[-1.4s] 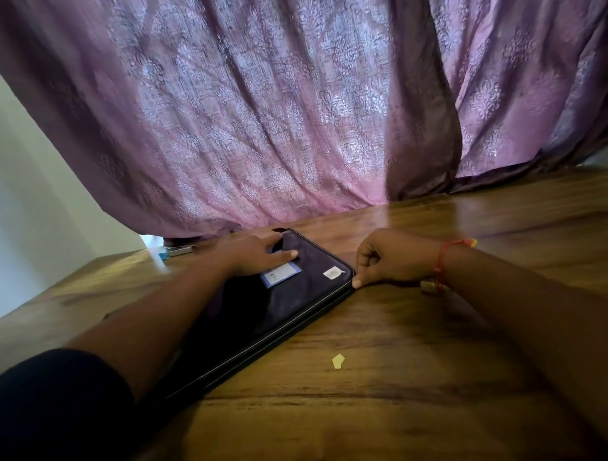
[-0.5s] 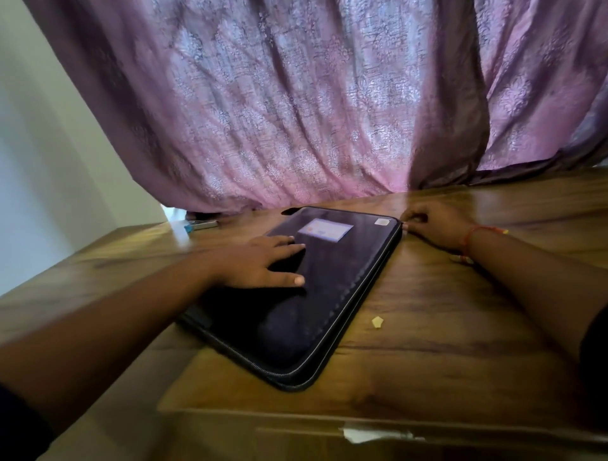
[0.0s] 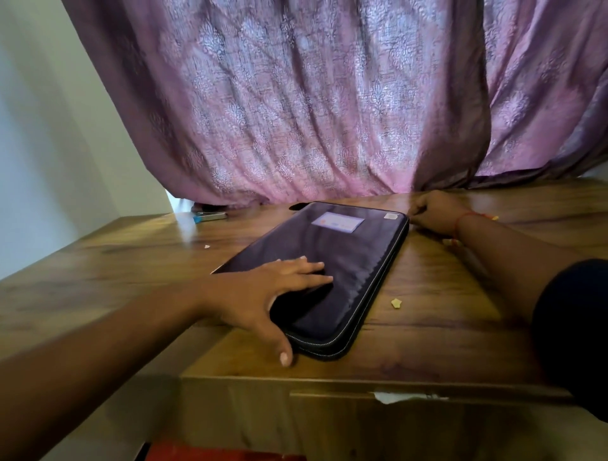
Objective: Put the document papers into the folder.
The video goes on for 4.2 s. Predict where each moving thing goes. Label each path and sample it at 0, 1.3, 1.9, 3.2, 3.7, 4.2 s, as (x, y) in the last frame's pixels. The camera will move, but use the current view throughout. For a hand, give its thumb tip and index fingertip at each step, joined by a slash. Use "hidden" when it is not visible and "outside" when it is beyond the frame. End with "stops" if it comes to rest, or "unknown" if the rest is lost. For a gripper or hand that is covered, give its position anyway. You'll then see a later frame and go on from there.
black zippered document folder: (318, 266) (327, 252) (328, 252) (326, 249) (326, 247) (328, 243)
left hand: (290, 359)/(333, 274) (340, 322)/(354, 265) (343, 328)/(356, 270) (346, 327)/(355, 267) (354, 318)/(362, 261) (358, 305)/(364, 253)
right hand: (408, 221)/(410, 223) (421, 216)/(424, 217) (417, 214)/(417, 219) (416, 209)/(408, 211) (403, 204)/(398, 209) (406, 204)/(403, 205)

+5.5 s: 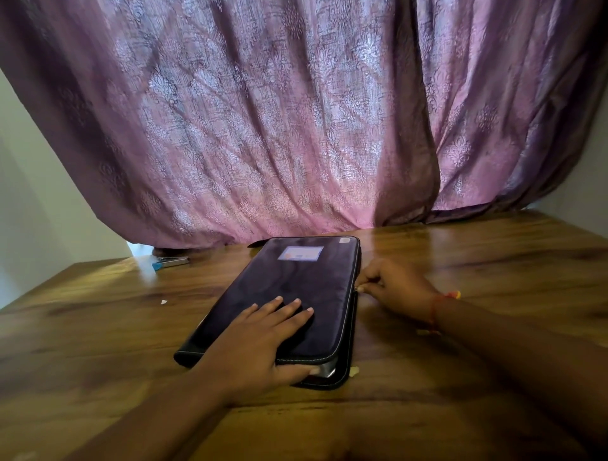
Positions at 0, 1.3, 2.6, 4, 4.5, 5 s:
black zippered document folder: (285, 297) (300, 295) (302, 303) (310, 297) (242, 296) (111, 340)
left hand: (315, 365)/(314, 306) (360, 361)/(337, 300) (290, 345)/(289, 306) (277, 289)/(265, 293) (205, 279)/(190, 276) (67, 331)/(52, 340)
right hand: (360, 289)/(355, 290) (362, 375)/(357, 373) (309, 376)/(310, 363) (332, 292)/(356, 295) (297, 289)/(310, 292) (153, 329)/(170, 326)

